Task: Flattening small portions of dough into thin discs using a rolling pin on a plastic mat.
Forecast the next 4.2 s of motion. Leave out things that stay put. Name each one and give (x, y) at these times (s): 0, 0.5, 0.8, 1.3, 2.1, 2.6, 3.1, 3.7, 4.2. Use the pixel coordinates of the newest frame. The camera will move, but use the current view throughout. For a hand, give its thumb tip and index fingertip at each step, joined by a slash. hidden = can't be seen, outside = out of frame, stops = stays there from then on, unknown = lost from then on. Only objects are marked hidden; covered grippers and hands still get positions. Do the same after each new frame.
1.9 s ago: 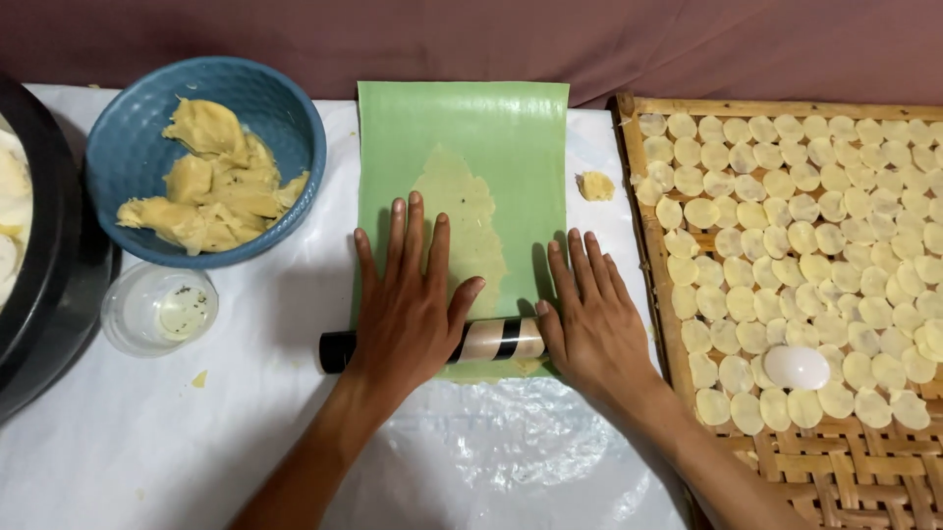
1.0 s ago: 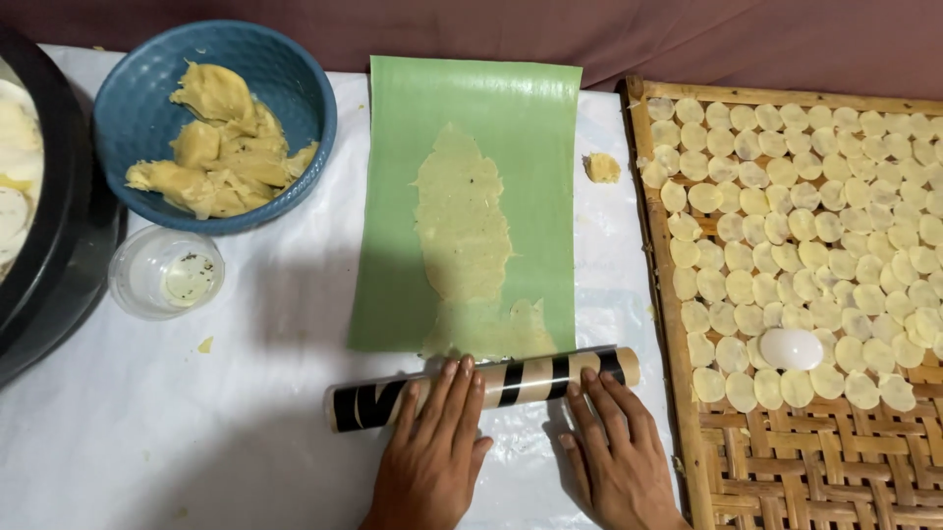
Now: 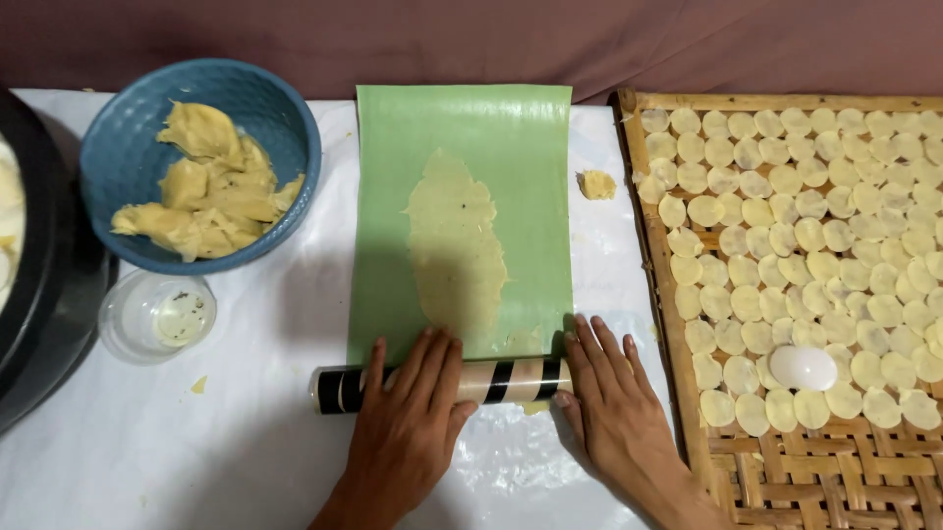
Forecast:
black-striped wooden rolling pin: (469, 383) (466, 381) (469, 345) (472, 428) (446, 485) (442, 489) stops
small piece of yellow dough: (536, 405) (536, 405) (536, 405) (536, 405) (535, 387) (529, 388) (541, 378) (531, 427) (552, 349)
left hand: (475, 395)/(459, 338) (475, 392)/(445, 329) (478, 308)/(449, 245) (475, 474)/(452, 412) (415, 512)/(414, 476) stops
right hand: (560, 387)/(565, 327) (551, 394)/(568, 326) (551, 306)/(570, 245) (580, 466)/(581, 413) (557, 392)/(547, 384) (542, 384)/(547, 391) (547, 389)/(517, 390) (514, 441)/(504, 428) (559, 355)/(549, 330)

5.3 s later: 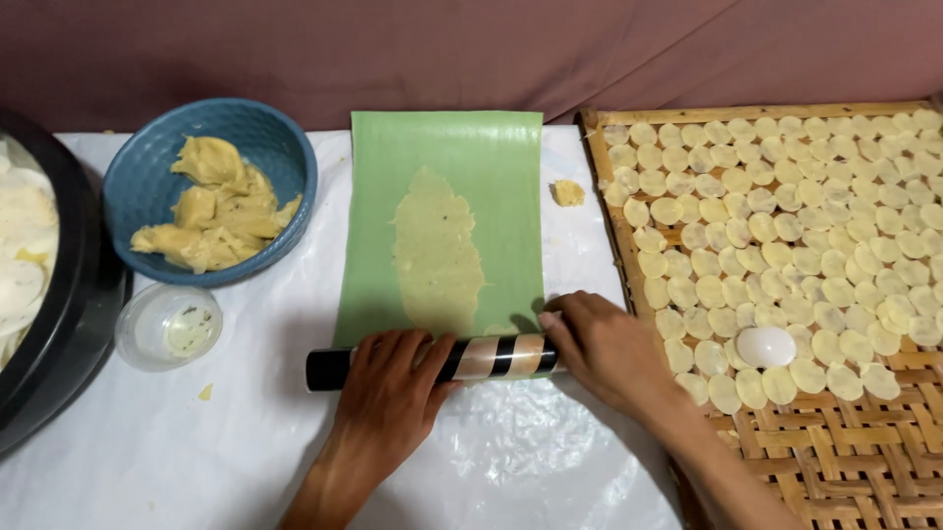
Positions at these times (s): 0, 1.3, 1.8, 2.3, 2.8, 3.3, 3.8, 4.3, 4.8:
black-striped wooden rolling pin: (454, 359) (463, 414) (454, 465) (456, 464) (455, 459) (441, 370) (441, 376) (459, 332) (452, 339)
small piece of yellow dough: hidden (511, 363) (537, 399) (537, 395) (526, 376) (514, 378) (496, 382) stops
left hand: (456, 380)/(450, 343) (478, 459)/(457, 399) (429, 476)/(450, 452) (437, 474)/(452, 451) (447, 465)/(450, 444) (435, 377)/(453, 349) (463, 388)/(441, 330) (475, 292)/(453, 249) (468, 357)/(458, 315)
right hand: (547, 318)/(550, 316) (553, 440)/(562, 377) (550, 415)/(560, 409) (550, 409)/(556, 403) (552, 381)/(532, 350) (541, 344)/(542, 326) (537, 348)/(547, 287) (541, 256)/(562, 221) (572, 247)/(562, 269)

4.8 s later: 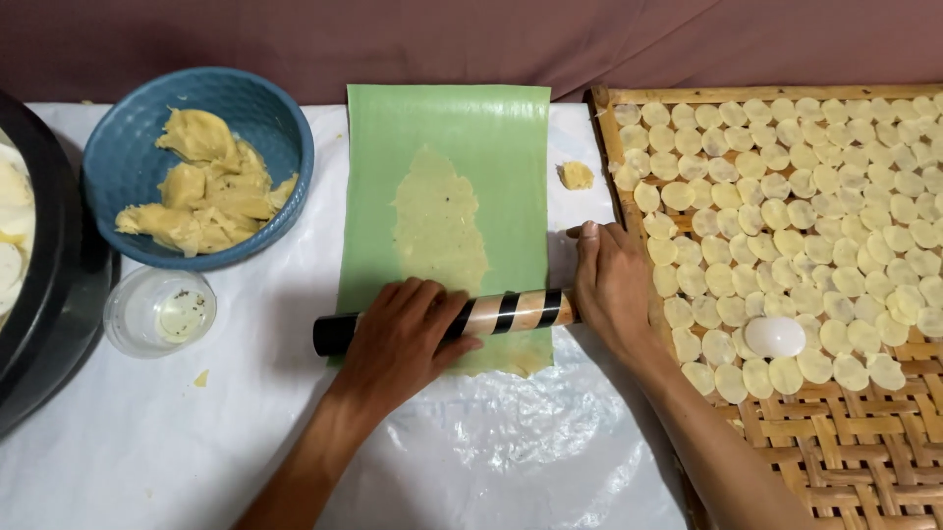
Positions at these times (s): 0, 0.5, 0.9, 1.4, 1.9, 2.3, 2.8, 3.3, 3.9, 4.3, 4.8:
black-striped wooden rolling pin: (460, 319) (473, 322) (475, 341) (481, 383) (494, 432) (477, 386) (478, 318) (484, 329) (481, 356) (482, 368) (479, 415)
small piece of yellow dough: (525, 362) (525, 362) (525, 362) (525, 362) (525, 362) (525, 362) (525, 362) (525, 362) (525, 362) (525, 362) (520, 405)
left hand: (476, 338)/(466, 295) (488, 341)/(477, 309) (471, 304)/(441, 253) (477, 408)/(452, 346) (472, 452)/(462, 423) (448, 397)/(458, 372) (471, 282)/(450, 232) (481, 337)/(449, 313) (469, 370)/(459, 323) (475, 395)/(457, 334) (464, 431)/(456, 411)
right hand: (584, 228)/(573, 251) (562, 263)/(554, 283) (522, 289)/(550, 248) (542, 409)/(564, 334) (577, 465)/(583, 422) (560, 406)/(567, 369) (526, 275)/(538, 230) (575, 369)/(583, 318) (573, 374)/(580, 320) (575, 399)/(586, 341) (605, 444)/(600, 404)

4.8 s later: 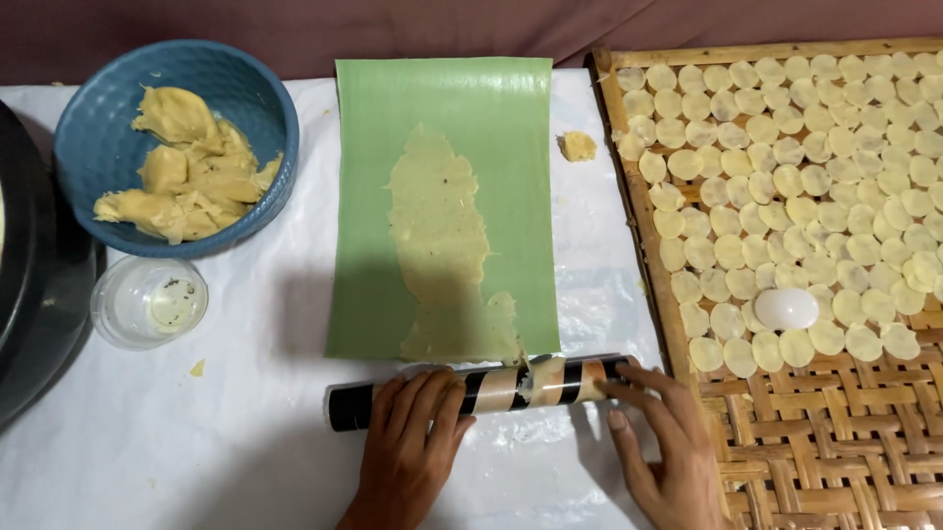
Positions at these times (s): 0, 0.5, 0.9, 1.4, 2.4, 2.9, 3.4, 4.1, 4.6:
black-striped wooden rolling pin: (483, 392) (469, 365) (472, 383) (477, 344) (433, 382) (401, 372) (405, 373) (395, 374) (418, 334)
small piece of yellow dough: (536, 381) (510, 306) (507, 329) (557, 328) (537, 340) (549, 325) (535, 307) (520, 331) hidden
left hand: (469, 408)/(460, 387) (453, 409)/(452, 375) (466, 394)/(490, 415) (481, 379)/(450, 348) (452, 425)/(416, 426) (420, 429)/(398, 433) (423, 431)/(401, 436) (410, 431)/(389, 427) (421, 357)/(417, 317)
right hand: (613, 419)/(607, 379) (627, 365)/(622, 323) (521, 382)/(549, 271) (550, 334)/(532, 332) (546, 341)/(557, 348) (550, 320)/(549, 310) (553, 320)/(536, 272) (536, 335)/(501, 301) (541, 268)/(524, 252)

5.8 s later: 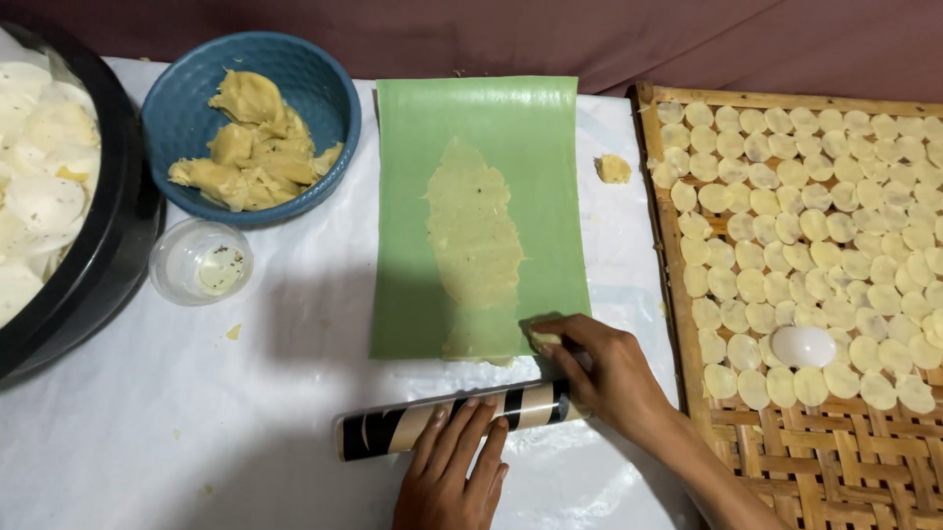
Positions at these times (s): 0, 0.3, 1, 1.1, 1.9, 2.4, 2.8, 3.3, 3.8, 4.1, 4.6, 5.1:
black-striped wooden rolling pin: (479, 414) (478, 420) (477, 404) (481, 374) (503, 316) (500, 308) (507, 329) (507, 325) (510, 332) (515, 332) (519, 354) (525, 396)
small piece of yellow dough: (544, 339) (522, 332) (527, 340) (531, 331) stops
left hand: (507, 462)/(506, 423) (497, 450)/(502, 422) (498, 408)/(503, 380) (505, 377)/(512, 347) (522, 298)/(507, 254) (519, 333)/(508, 289) (523, 333)/(511, 275) (524, 331)/(502, 273) (530, 342)/(505, 280) (511, 275)/(488, 223) (504, 349)/(485, 292) (474, 415)/(496, 381)
right hand: (551, 347)/(535, 324) (530, 349)/(511, 332) (553, 359)/(540, 338) (567, 347)/(567, 335) (563, 256)/(571, 259) (577, 254)/(583, 275) (547, 302)/(565, 242) (550, 306)/(571, 241) (548, 318)/(576, 246) (557, 274)/(586, 225) (561, 346)/(583, 283) (585, 428)/(587, 365)

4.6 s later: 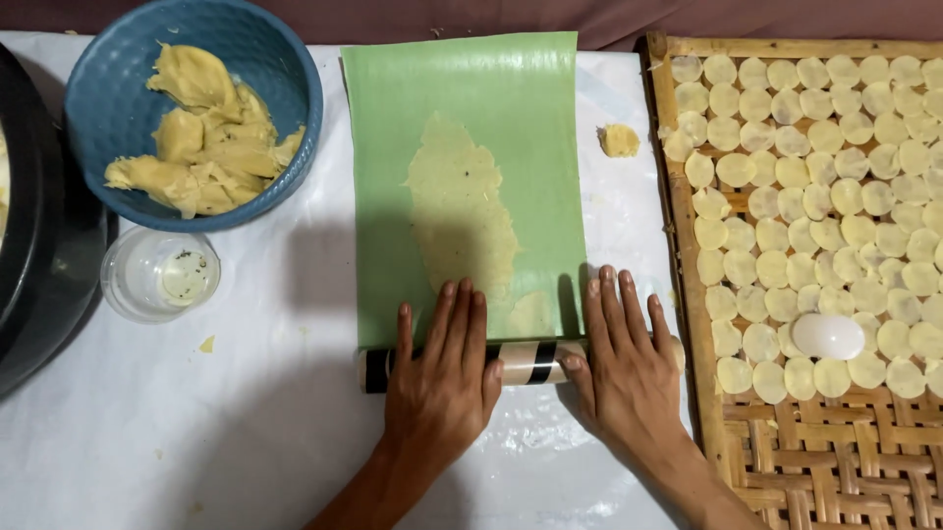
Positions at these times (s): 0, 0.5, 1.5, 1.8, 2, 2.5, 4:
black-striped wooden rolling pin: (519, 362) (525, 411) (515, 474) (486, 491) (483, 491) (481, 491) (490, 482)
thin ragged dough scrap: (494, 383) (494, 383) (487, 399) (488, 433) (480, 437) (465, 424) (488, 450)
left hand: (501, 357)/(479, 294) (469, 434)/(492, 397) (474, 497)/(475, 490) (440, 501)/(446, 491) (440, 494)/(446, 488) (432, 493)/(445, 486) (450, 481)/(460, 458)
right hand: (565, 352)/(590, 280) (591, 446)/(594, 374) (487, 411)/(492, 390) (490, 393)/(485, 389) (476, 384)/(467, 398) (450, 406)/(451, 405) (501, 440)/(488, 421)

